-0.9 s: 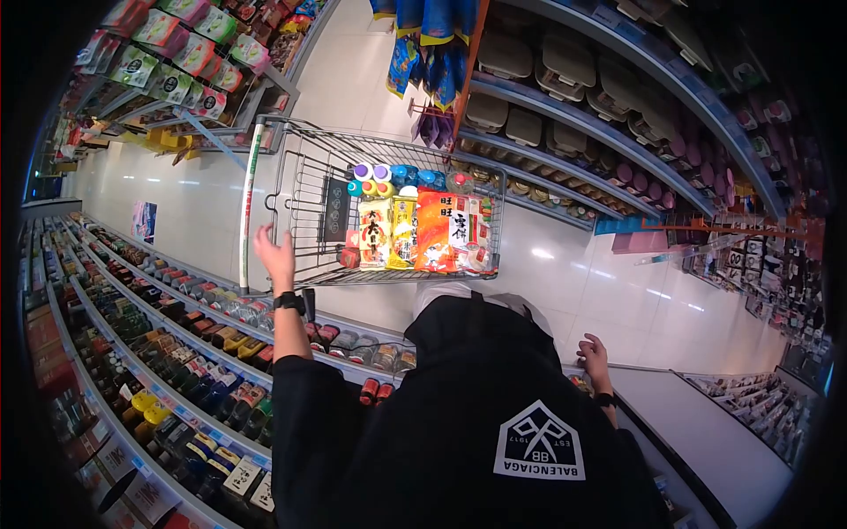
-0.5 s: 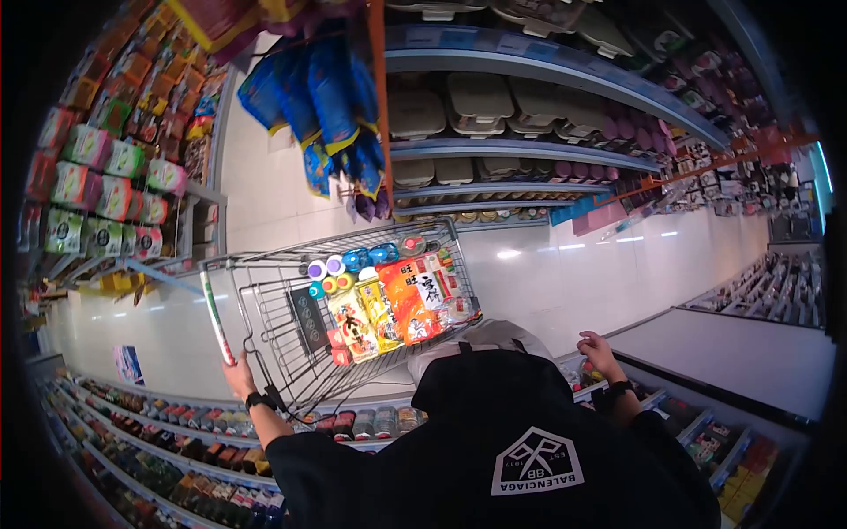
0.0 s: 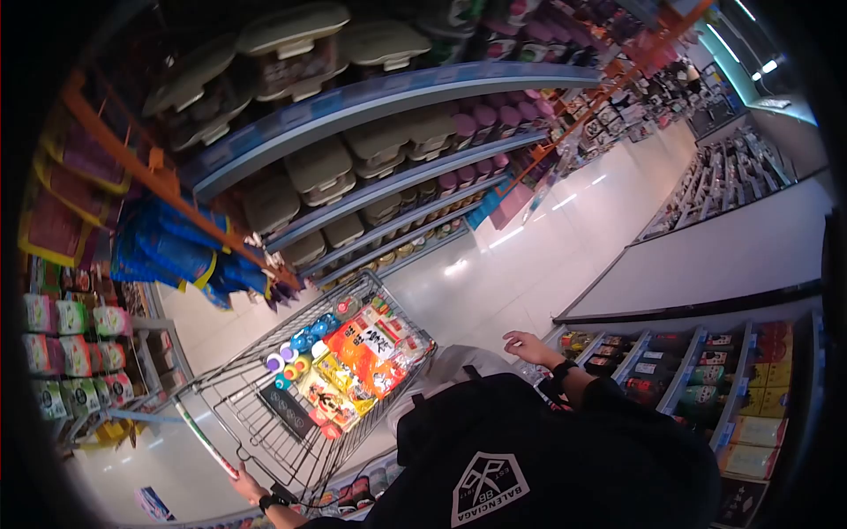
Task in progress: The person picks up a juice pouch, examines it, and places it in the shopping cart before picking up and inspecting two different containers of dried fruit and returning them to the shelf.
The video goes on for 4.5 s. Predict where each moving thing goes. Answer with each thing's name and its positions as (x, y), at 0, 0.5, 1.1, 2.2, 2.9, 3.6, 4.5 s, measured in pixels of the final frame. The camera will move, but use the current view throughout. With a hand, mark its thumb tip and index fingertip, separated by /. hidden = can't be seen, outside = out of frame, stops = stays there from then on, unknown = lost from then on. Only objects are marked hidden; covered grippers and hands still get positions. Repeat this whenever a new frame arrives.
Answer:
metal shopping cart with groceries: (318, 387) (356, 365) (359, 377) (369, 373) (383, 355) (437, 327) (544, 288)
left hand: (239, 462)/(235, 467) (276, 443)/(266, 447) (275, 434)/(254, 436) (300, 423)/(269, 409) (311, 418)/(292, 397) (373, 404)/(341, 376) (472, 319)/(477, 296)
right hand: (507, 349)/(504, 339) (541, 363)/(539, 355) (533, 395)/(530, 388) (498, 433)/(498, 423) (454, 454)/(456, 439) (425, 446)/(428, 426) (505, 399)/(504, 385)

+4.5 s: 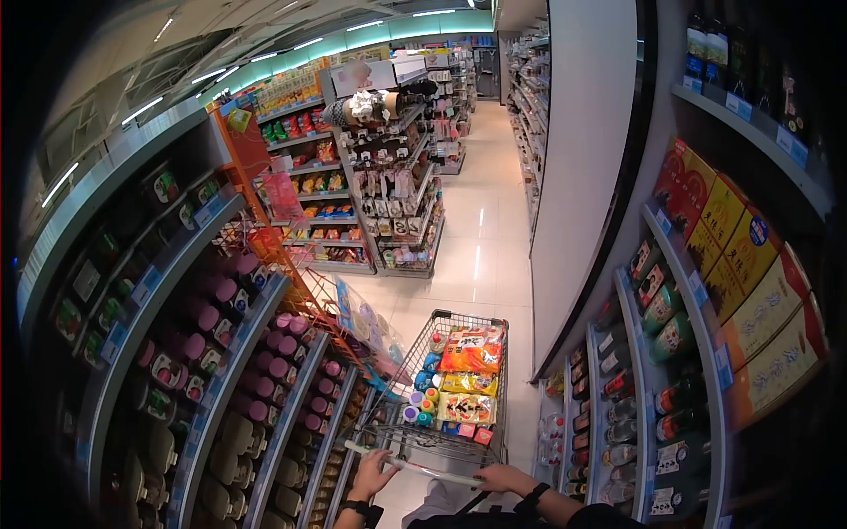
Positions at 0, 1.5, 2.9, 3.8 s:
metal shopping cart with groceries: (447, 393) (470, 261) (469, 176) (467, 153)
left hand: (398, 468)/(390, 453) (459, 305)/(451, 303) (464, 197)/(460, 202) (462, 165)/(459, 170)
right hand: (480, 488)/(475, 478) (509, 322)/(511, 319) (492, 197)/(498, 199) (486, 164)/(490, 168)

